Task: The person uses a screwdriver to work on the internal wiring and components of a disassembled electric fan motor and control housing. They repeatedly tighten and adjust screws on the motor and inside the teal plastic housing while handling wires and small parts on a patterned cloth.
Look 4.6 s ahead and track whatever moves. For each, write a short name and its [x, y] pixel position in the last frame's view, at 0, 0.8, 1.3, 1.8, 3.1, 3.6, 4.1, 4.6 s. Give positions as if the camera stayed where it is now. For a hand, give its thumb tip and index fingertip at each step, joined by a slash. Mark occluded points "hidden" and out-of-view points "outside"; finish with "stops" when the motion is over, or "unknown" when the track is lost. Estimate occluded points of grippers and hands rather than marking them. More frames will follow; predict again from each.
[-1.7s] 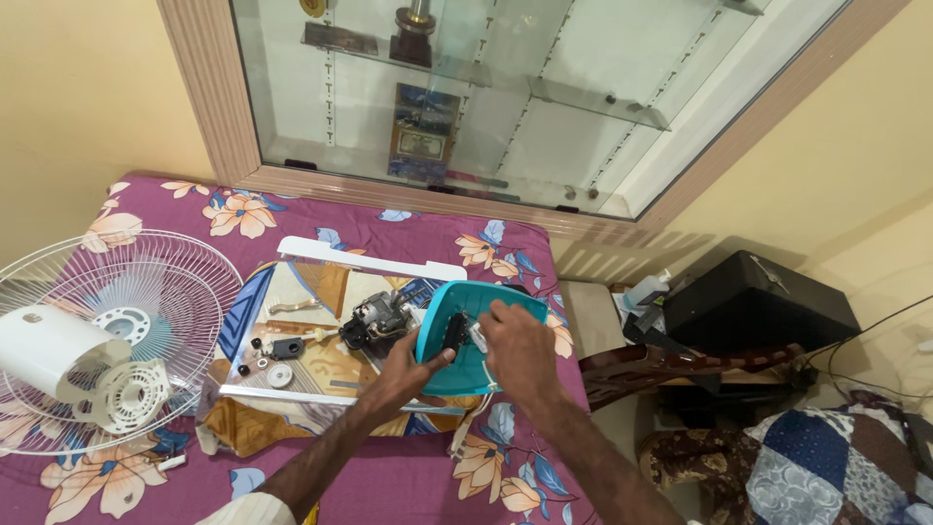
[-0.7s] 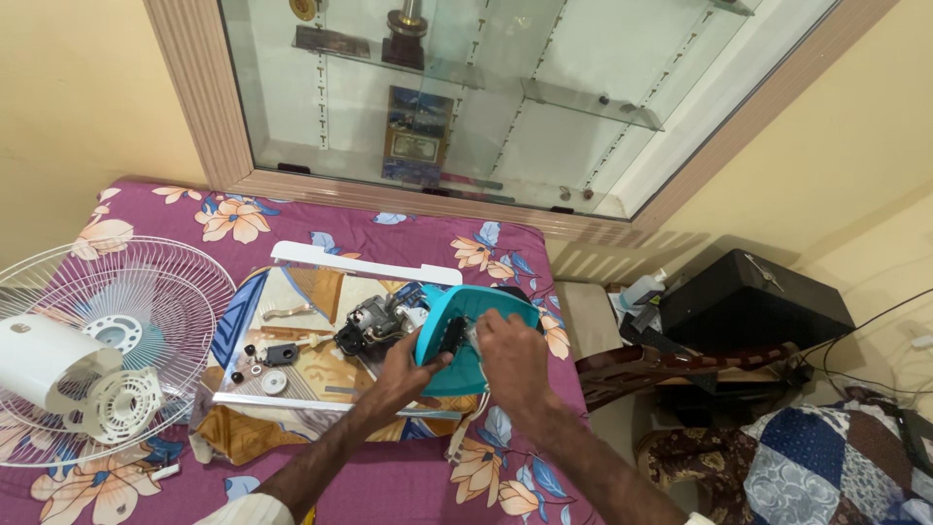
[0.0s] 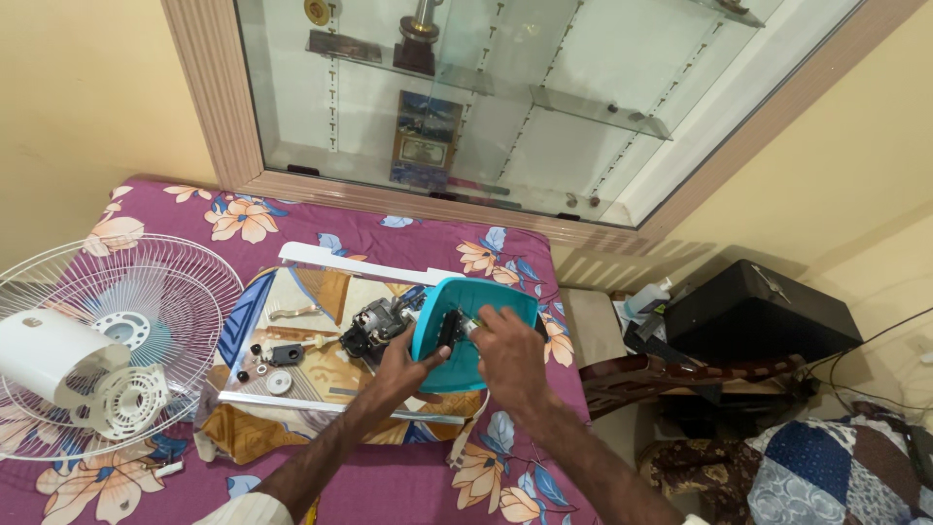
small yellow-handled screwdriver: [472, 327] [469, 315] [466, 307] [458, 318] [457, 334] [483, 290] [473, 314] [473, 315]
right hand: [487, 350]/[474, 337] [478, 329]/[469, 308] [453, 305]/[463, 302] [449, 315]/[459, 306] [465, 316]/[463, 307] [463, 296]/[469, 291] [478, 310]/[477, 314] [476, 310]/[476, 314]

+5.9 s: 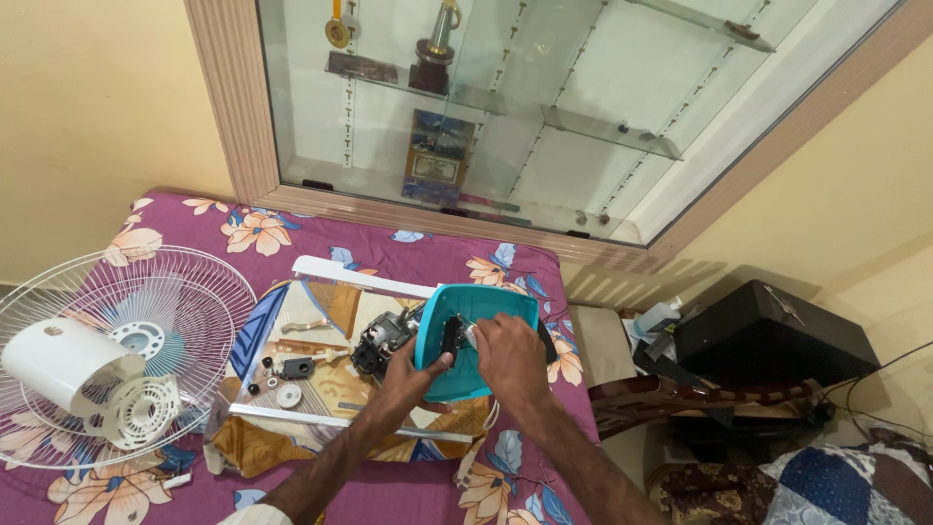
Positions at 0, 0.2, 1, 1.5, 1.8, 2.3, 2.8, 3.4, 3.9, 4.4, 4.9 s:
small yellow-handled screwdriver: hidden hidden [472, 311] [454, 331] [463, 330] [471, 320] [466, 320] [478, 318] stops
right hand: [476, 331]/[478, 325] [487, 338]/[475, 320] [456, 312]/[464, 315] [458, 322]/[459, 315] [459, 321]/[462, 314] [463, 315]/[471, 325] [461, 326]/[470, 319] [464, 318]/[470, 326] [461, 328]/[470, 326] [460, 328]/[466, 321] [460, 332]/[460, 319]

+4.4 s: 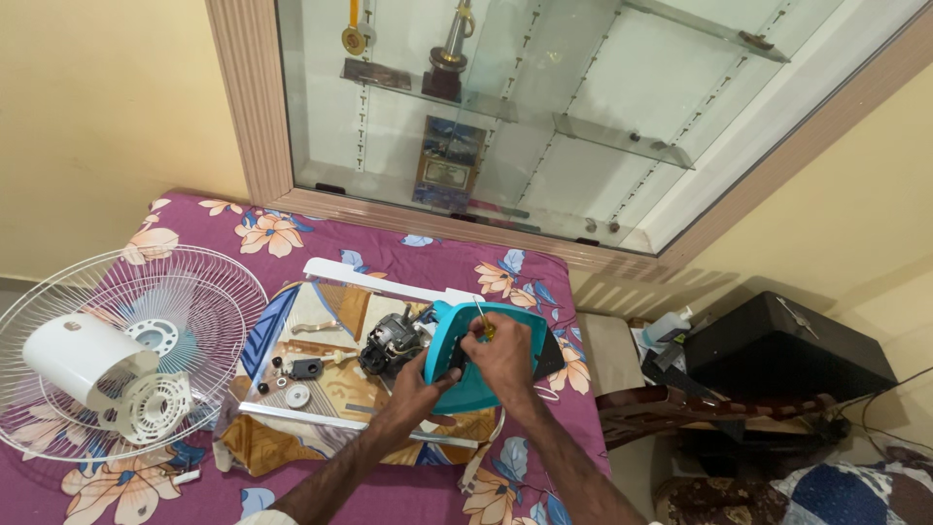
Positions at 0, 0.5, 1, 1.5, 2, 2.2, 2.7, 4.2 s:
small yellow-handled screwdriver: [485, 325] [482, 328] [493, 327] [496, 327] [497, 334] [495, 338] [501, 343] [509, 349]
right hand: [468, 334]/[474, 327] [468, 337]/[468, 325] [474, 333]/[478, 342] [470, 339]/[477, 337] [473, 345]/[477, 338] [470, 351]/[474, 344] stops

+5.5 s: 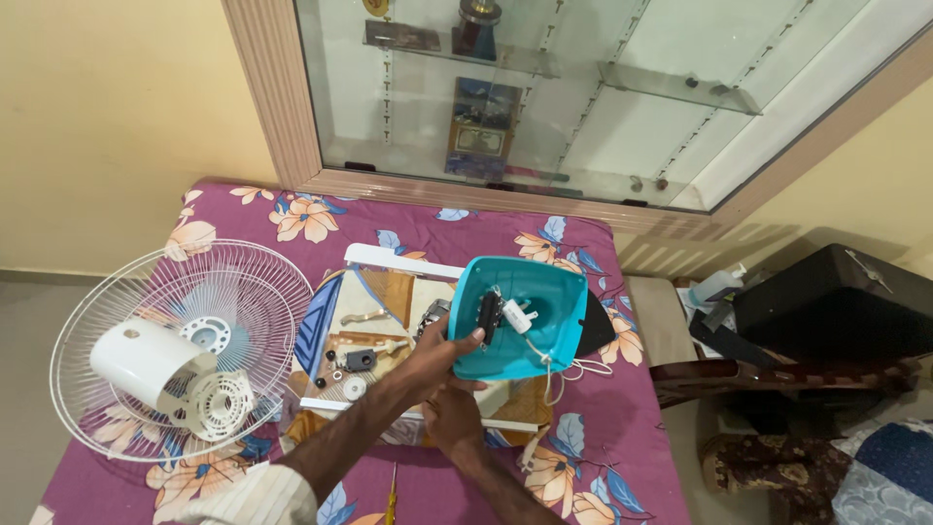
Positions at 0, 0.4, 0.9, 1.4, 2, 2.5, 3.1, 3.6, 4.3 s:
small yellow-handled screwdriver: hidden hidden [534, 413] [521, 366] [520, 369] [522, 366] [504, 373] [522, 369] [517, 371]
right hand: [425, 405]/[429, 402] [427, 403]/[425, 398] [520, 412]/[519, 396] [514, 369]/[514, 355] [515, 367]/[513, 359] [511, 361]/[510, 362] [500, 377]/[499, 363] [516, 368]/[513, 366] [510, 371]/[510, 362]

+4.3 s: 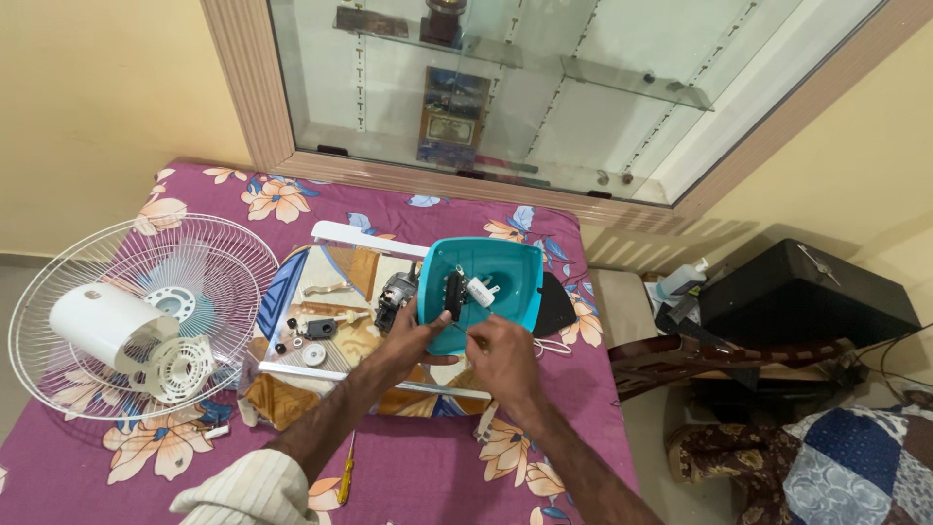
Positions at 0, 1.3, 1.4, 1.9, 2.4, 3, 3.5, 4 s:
small yellow-handled screwdriver: [474, 338] [463, 323] [461, 323] [463, 328] [469, 326] [465, 319] [477, 329] [466, 322]

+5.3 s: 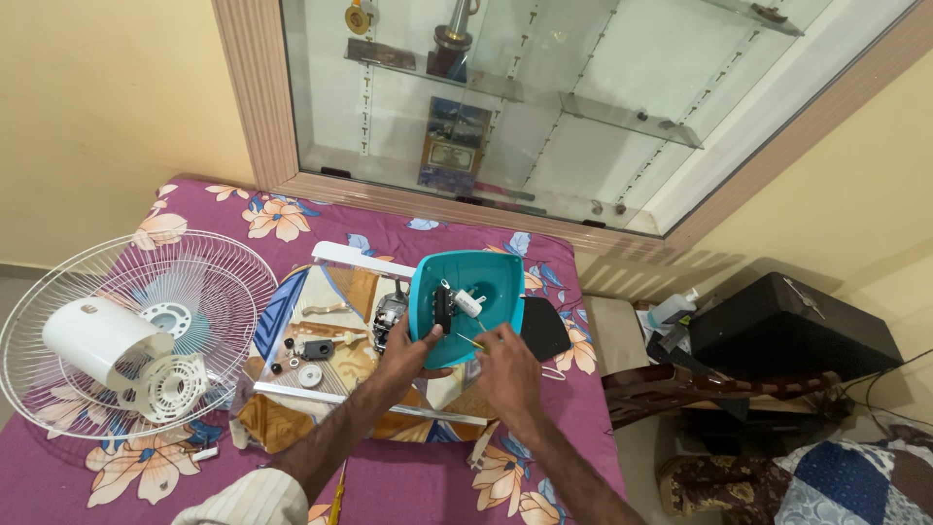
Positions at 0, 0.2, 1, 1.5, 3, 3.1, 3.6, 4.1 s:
small yellow-handled screwdriver: [474, 343] [481, 339] [445, 348] [471, 350] [485, 356] [486, 356] [481, 352] [472, 363]
right hand: [476, 356]/[477, 341] [458, 344]/[465, 341] [448, 351]/[455, 341] [465, 358]/[468, 342] [479, 351]/[479, 348] [478, 351]/[478, 348] [475, 349]/[476, 352] [469, 367]/[466, 355]

